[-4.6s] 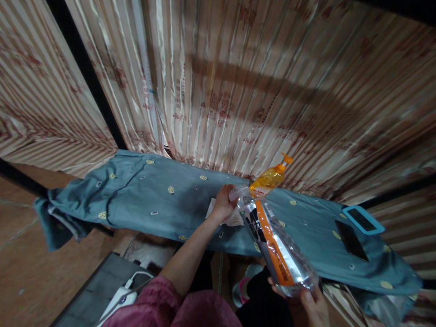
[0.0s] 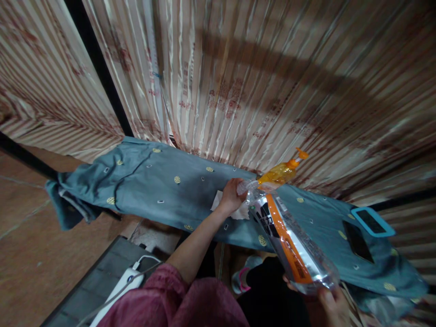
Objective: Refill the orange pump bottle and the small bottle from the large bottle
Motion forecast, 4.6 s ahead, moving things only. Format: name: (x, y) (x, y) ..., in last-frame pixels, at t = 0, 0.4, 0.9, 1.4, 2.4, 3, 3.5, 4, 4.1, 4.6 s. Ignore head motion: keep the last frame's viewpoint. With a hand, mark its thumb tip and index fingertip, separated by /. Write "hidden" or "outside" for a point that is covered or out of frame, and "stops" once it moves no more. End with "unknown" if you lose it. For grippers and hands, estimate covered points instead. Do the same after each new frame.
right hand: (315, 278)/(311, 255) (317, 278)/(310, 255) (313, 278)/(310, 255) (308, 275)/(305, 254) (309, 274)/(303, 251) (312, 274)/(304, 252) (312, 273)/(305, 252) (314, 274)/(304, 252) (314, 274)/(305, 251) (325, 281)/(303, 255)

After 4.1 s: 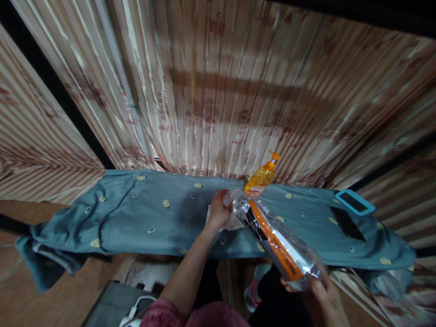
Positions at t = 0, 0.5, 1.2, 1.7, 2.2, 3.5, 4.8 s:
right hand: (306, 271)/(297, 249) (316, 276)/(296, 254) (307, 277)/(298, 258) stops

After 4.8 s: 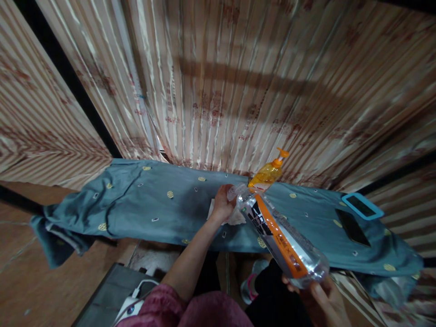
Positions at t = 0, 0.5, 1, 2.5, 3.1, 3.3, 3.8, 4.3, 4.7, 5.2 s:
right hand: (308, 276)/(300, 258) (307, 275)/(299, 259) (307, 275)/(300, 257) (308, 275)/(299, 256) (306, 274)/(297, 257) (307, 274)/(296, 255) (307, 274)/(299, 256) (309, 275)/(302, 251) stops

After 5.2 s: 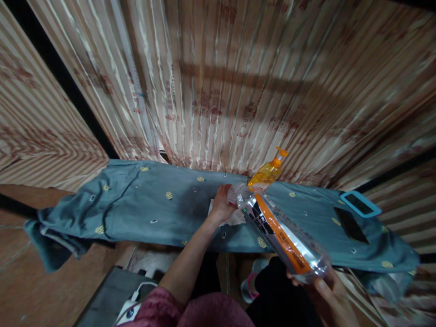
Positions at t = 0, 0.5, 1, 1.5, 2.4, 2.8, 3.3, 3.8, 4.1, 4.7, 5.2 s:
left hand: (238, 204)/(235, 189) (237, 201)/(235, 190) (235, 195)/(234, 188) stops

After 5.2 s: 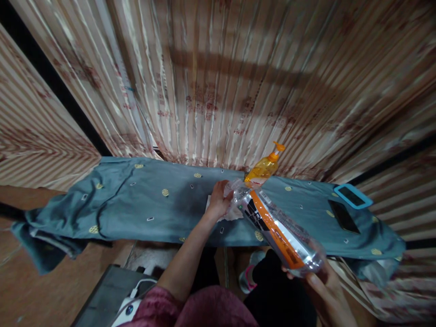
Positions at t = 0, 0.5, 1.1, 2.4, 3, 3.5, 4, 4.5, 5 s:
right hand: (305, 267)/(300, 239) (303, 269)/(297, 239) (301, 272)/(297, 240) (302, 277)/(295, 242) (304, 274)/(299, 245) (306, 273)/(302, 244) (304, 275)/(301, 245) (304, 277)/(300, 244) (305, 272)/(301, 243)

